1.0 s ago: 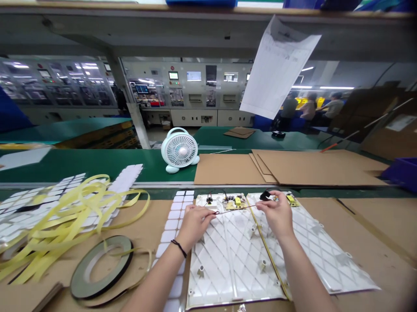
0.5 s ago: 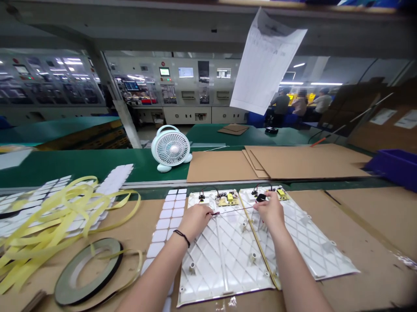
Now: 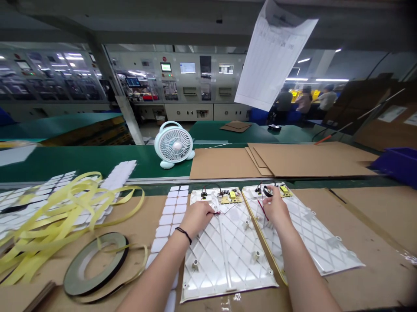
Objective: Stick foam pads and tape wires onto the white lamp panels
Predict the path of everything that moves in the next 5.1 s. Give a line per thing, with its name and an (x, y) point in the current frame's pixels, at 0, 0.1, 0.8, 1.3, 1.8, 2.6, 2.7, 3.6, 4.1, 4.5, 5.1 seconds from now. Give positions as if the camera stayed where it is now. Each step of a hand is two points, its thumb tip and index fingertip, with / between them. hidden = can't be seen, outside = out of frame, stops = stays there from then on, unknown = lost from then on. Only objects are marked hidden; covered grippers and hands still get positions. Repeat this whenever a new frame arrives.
black tape strip: (267, 192) (269, 189) (213, 217) (207, 225) (207, 222) (208, 218) (208, 218) (209, 214) (207, 216) (207, 216) (208, 221)
red and black wires: (217, 213) (217, 214) (211, 214) (207, 213) (207, 212) (206, 212) (206, 212) hidden hidden hidden (191, 228)
left hand: (213, 213)/(216, 216) (213, 214)/(217, 216) (206, 215)/(216, 204) (208, 213)/(213, 209) (206, 214)/(212, 209) (207, 214)/(211, 209) (207, 214)/(211, 208) (209, 221)/(212, 223) (208, 221)/(213, 222) (208, 220)/(211, 223) (112, 278)/(119, 266)
right hand: (266, 204)/(267, 188) (269, 204)/(268, 186) (217, 217)/(223, 212) (216, 217)/(217, 210) (218, 214)/(216, 210) (219, 216)/(214, 209) (219, 217)/(213, 209) (220, 215)/(210, 204) (223, 220)/(215, 216) (217, 218)/(216, 218) (215, 220)/(213, 215)

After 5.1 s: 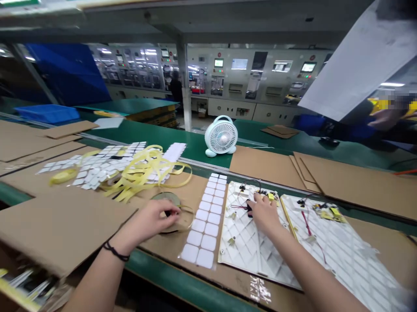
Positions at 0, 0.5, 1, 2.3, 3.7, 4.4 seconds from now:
black tape roll with yellow backing: (166, 211) (163, 215) (164, 213) (167, 216) (172, 202) (172, 202)
black tape strip: hidden hidden hidden (179, 228) (340, 214) (308, 188)
red and black wires: (306, 223) (306, 223) (306, 223) (306, 223) (306, 223) (304, 209)
white lamp panel: (339, 253) (339, 253) (339, 253) (339, 253) (315, 247) (310, 247)
left hand: (181, 218)/(183, 213) (173, 228)/(174, 230) (177, 236)/(184, 235) (171, 223)/(172, 226) (286, 210)/(290, 213) (297, 210)/(299, 211)
right hand: (251, 210)/(249, 206) (226, 209)/(221, 204) (190, 231)/(181, 233) (188, 241)/(190, 252) (350, 258)/(353, 219) (311, 212)/(316, 194)

